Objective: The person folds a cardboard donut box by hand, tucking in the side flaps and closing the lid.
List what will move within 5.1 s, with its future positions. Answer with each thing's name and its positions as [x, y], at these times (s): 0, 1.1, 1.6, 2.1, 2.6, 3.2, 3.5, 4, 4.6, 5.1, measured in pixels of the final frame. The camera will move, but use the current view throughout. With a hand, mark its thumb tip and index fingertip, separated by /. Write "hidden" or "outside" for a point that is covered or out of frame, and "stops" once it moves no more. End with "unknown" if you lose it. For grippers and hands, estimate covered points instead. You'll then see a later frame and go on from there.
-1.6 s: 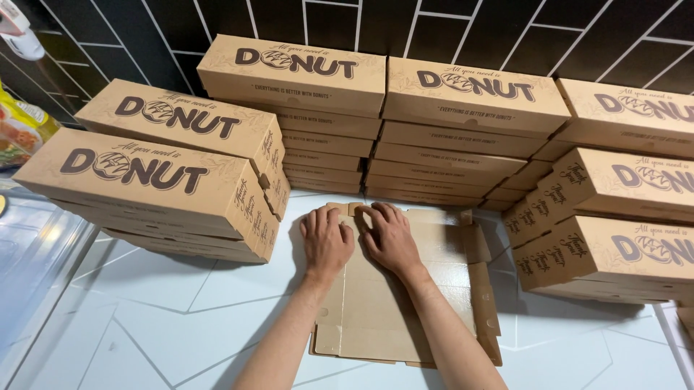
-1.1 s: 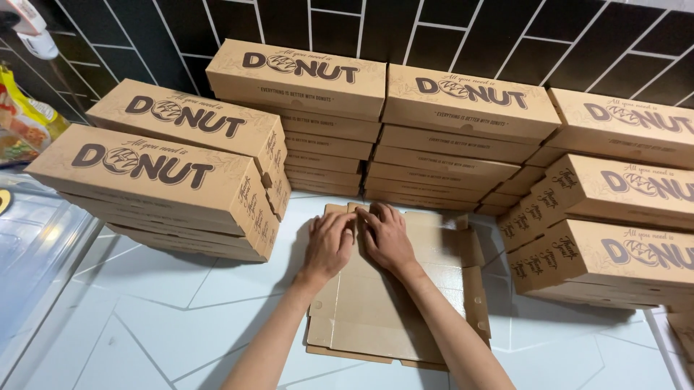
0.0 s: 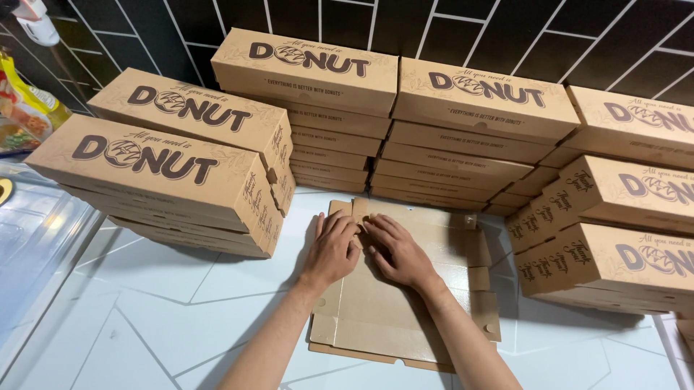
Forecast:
brown cardboard donut box: [403, 284] [404, 282] [401, 280] [400, 280] [401, 281] [401, 281] [400, 280] [399, 272] [410, 246] [408, 232]
left hand: [351, 244]/[359, 232] [341, 234]/[349, 229] [338, 269]/[322, 256] [348, 288]/[350, 267] [349, 287]/[349, 261] [351, 286]/[349, 275] [344, 281]/[346, 276] [357, 220]/[344, 210] [355, 204]/[356, 191] [341, 251]/[327, 231]
right hand: [371, 249]/[364, 227] [374, 249]/[372, 232] [377, 287]/[375, 252] [370, 289]/[355, 254] [358, 291]/[347, 272] [359, 287]/[350, 262] [368, 278]/[366, 271] [369, 285]/[360, 259] [364, 272]/[367, 238] [365, 260]/[366, 230]

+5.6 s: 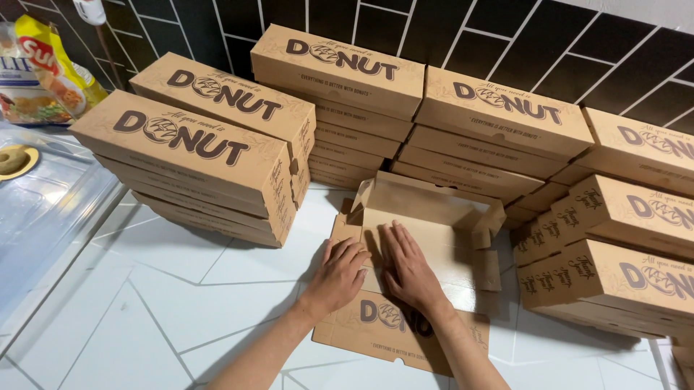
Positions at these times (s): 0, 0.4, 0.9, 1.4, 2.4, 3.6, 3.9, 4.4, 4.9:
left hand: [367, 272]/[368, 257] [364, 272]/[366, 259] [367, 274]/[363, 268] [366, 269]/[355, 259] [348, 282]/[363, 269] [348, 280]/[355, 284] [355, 285]/[370, 265] [352, 275]/[353, 256] [344, 267]/[347, 238]
right hand: [385, 270]/[381, 227] [386, 274]/[372, 248] [376, 270]/[368, 248] [390, 272]/[386, 245] [374, 295]/[365, 266] [376, 293]/[369, 272] [379, 293]/[374, 281] [434, 266]/[430, 281] [489, 226]/[492, 221]

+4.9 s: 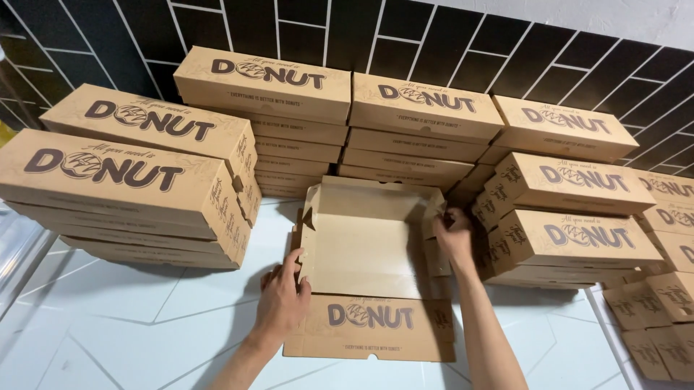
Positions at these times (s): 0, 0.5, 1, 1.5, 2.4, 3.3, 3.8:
brown cardboard donut box: [371, 241] [363, 274] [347, 288] [351, 295] [352, 286] [350, 283] [345, 282]
left hand: [304, 280]/[303, 251] [298, 328]/[290, 331] [422, 229]/[382, 248] [412, 249]/[397, 256] [421, 247]/[417, 243] [420, 243]/[421, 240] [417, 242]/[419, 244]
right hand: [435, 217]/[437, 212] [435, 227]/[430, 228] [426, 237]/[421, 232] [430, 240]/[425, 241] [426, 243]/[425, 247] [429, 245]/[424, 246] [430, 247]/[424, 246]

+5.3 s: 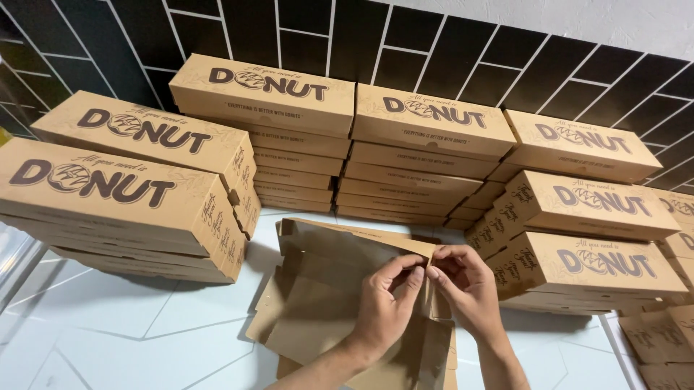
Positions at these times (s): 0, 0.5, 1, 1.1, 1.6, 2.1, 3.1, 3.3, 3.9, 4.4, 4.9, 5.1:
brown cardboard donut box: [352, 303] [352, 305] [359, 294] [361, 295] [364, 294] [356, 302] [360, 275] [360, 274] [353, 271] stops
left hand: [423, 271]/[427, 261] [422, 271]/[423, 251] [430, 280]/[432, 256] [442, 296]/[431, 266] [441, 299]/[432, 297] [414, 310]/[411, 310] [408, 314]/[411, 303] [369, 324]/[402, 304] [408, 328]/[418, 302] [410, 335]/[402, 305] outside/[411, 372] outside/[408, 358]
right hand: [430, 271]/[435, 257] [442, 260]/[432, 237] [436, 273]/[429, 241] [447, 268]/[436, 245] [448, 272]/[436, 241] [428, 316]/[412, 274] [443, 283]/[447, 267] [445, 283]/[447, 267] [445, 285]/[440, 273] [444, 286]/[441, 270] [439, 287]/[434, 270] [443, 282]/[440, 269]

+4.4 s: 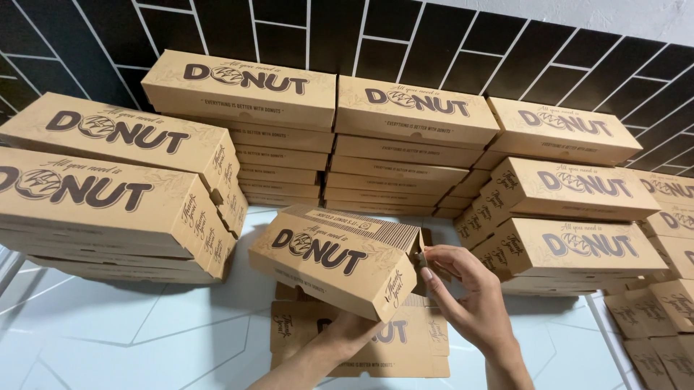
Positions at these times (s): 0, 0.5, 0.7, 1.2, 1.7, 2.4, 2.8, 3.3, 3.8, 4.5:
brown cardboard donut box: [338, 260] [335, 259] [336, 261] [343, 269] [353, 273] [353, 261] [356, 260] [370, 248] [362, 251] [350, 248]
left hand: [395, 324]/[387, 295] outside/[397, 360] outside/[394, 347] [405, 322]/[398, 289] [400, 295]/[400, 281] [393, 272]/[390, 263] [401, 279]/[402, 264] [431, 318]/[418, 262] [409, 319]/[415, 308] [410, 277]/[401, 253]
right hand: [424, 274]/[421, 258] [419, 275]/[415, 259] [424, 271]/[420, 257] [426, 274]/[421, 241] [422, 277]/[416, 248] [414, 278]/[411, 251] [415, 280]/[408, 240] [434, 260]/[429, 225] [418, 282]/[444, 221] [422, 269]/[419, 271]

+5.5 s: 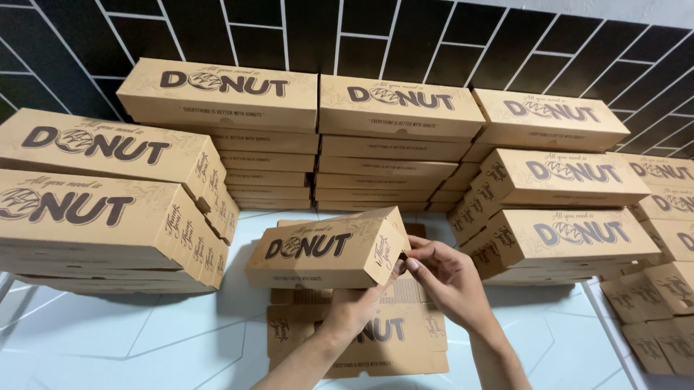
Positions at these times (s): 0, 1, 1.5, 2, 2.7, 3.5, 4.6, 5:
brown cardboard donut box: [334, 251] [354, 258] [352, 257] [359, 242] [355, 249] [380, 286] [383, 281] [381, 279]
left hand: [400, 272]/[387, 247] [414, 292]/[416, 264] [415, 286]/[415, 258] [389, 275]/[371, 295] [292, 213]/[304, 195] [374, 276]/[366, 209] [373, 264]/[372, 248] [374, 264]/[374, 247]
right hand: [409, 265]/[403, 261] [423, 257]/[422, 242] [433, 246]/[418, 238] [430, 252]/[432, 215] [432, 232]/[426, 226] [383, 251]/[384, 257] [377, 257]/[387, 272] [377, 259]/[376, 258]

